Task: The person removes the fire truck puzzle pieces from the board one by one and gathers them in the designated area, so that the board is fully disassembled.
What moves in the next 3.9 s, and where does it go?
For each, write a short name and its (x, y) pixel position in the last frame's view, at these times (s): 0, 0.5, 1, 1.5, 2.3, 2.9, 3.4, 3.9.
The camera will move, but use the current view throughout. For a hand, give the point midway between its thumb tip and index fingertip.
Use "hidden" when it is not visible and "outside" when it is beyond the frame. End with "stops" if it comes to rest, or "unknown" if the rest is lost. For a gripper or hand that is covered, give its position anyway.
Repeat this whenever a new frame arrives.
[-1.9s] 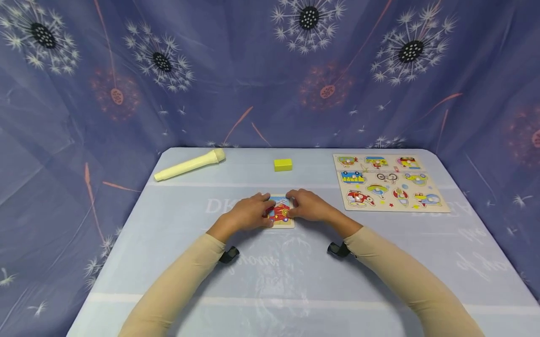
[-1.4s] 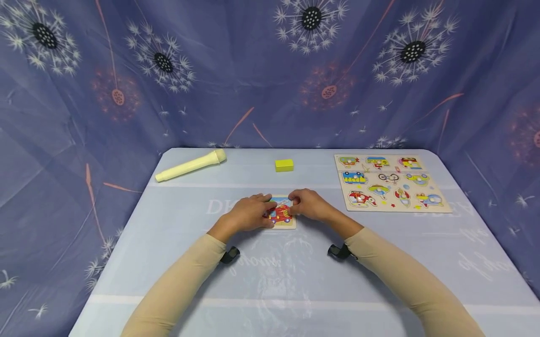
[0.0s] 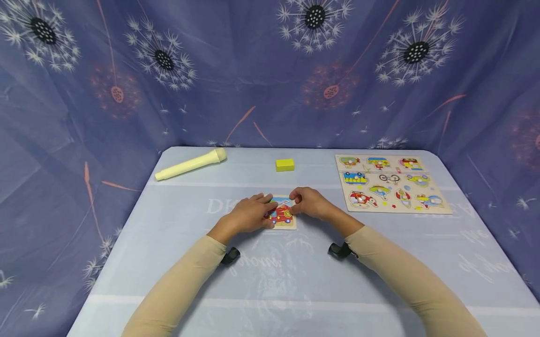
blue sky corner puzzle piece with red tab: (289, 201) (288, 201) (288, 201) (287, 201) (287, 202) (288, 202) (287, 202) (303, 197)
right hand: (290, 206) (290, 206) (291, 206) (291, 207) (289, 207) (286, 207) (286, 205) (304, 197)

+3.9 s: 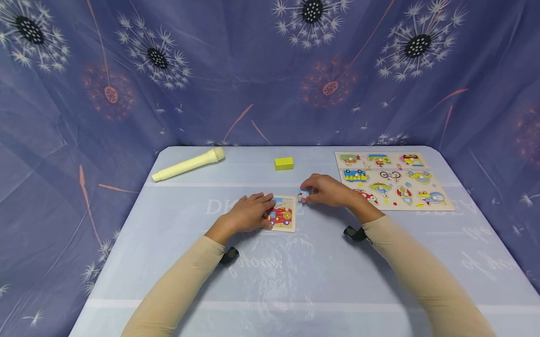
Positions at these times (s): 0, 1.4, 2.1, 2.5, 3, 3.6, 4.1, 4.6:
blue sky corner puzzle piece with red tab: (303, 197) hidden (337, 199) stops
red puzzle piece with yellow hose reel: (288, 214) (288, 214) (287, 214) (287, 213) (286, 215) (287, 214) (286, 213) (308, 212)
right hand: (304, 196) (320, 196) (286, 218) (287, 219) (287, 219) (287, 216) (288, 214) (312, 214)

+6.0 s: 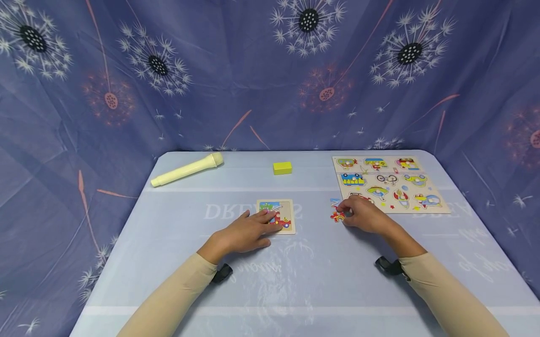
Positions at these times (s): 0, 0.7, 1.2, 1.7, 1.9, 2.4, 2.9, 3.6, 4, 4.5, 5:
corner puzzle piece with rear wheel: (286, 226) (286, 226) (285, 225) (284, 225) (284, 224) (286, 223) (293, 223) (345, 232) (345, 232) (344, 233) hidden
right hand: (343, 219) (302, 219) (285, 230) (284, 231) (285, 230) (284, 227) (294, 226) (347, 234) (347, 234) (322, 215) (293, 211)

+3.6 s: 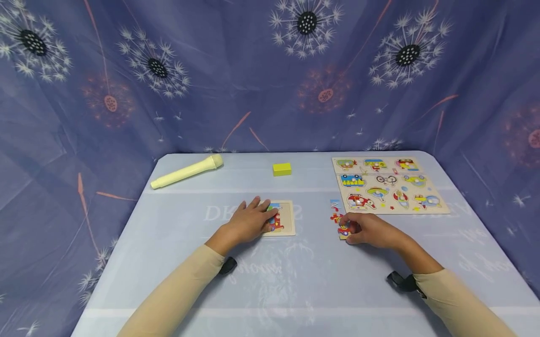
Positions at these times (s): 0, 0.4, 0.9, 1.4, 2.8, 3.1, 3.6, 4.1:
right hand: (346, 235) (346, 235) (322, 216) (293, 213) (274, 211) (274, 211) (275, 212) (281, 209)

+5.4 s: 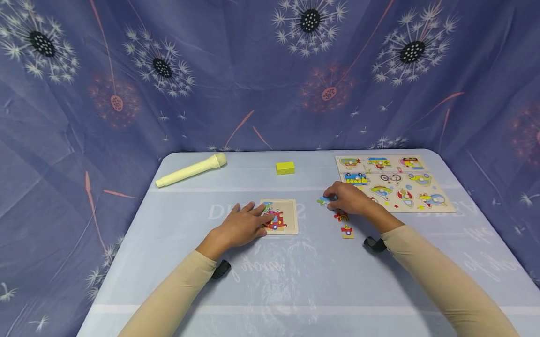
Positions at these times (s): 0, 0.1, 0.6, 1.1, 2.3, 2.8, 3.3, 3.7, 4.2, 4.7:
red center puzzle piece with blue window: (278, 216) (278, 216) (278, 216) (277, 217) (277, 216) (277, 217) (319, 210) (328, 215) stops
right hand: (327, 203) (327, 203) (283, 211) (276, 220) (278, 216) (278, 215) (321, 209) (329, 217) (322, 196) (280, 229)

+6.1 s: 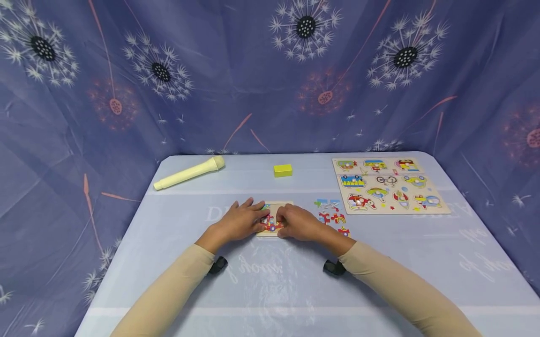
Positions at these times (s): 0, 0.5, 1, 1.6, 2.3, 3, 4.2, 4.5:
red edge puzzle piece with front wheel: (273, 227) (274, 226) (281, 225) (325, 231) (327, 233) hidden hidden hidden
right hand: (278, 232) (278, 233) (285, 229) (329, 235) (319, 213) (273, 220) (270, 216) (270, 214)

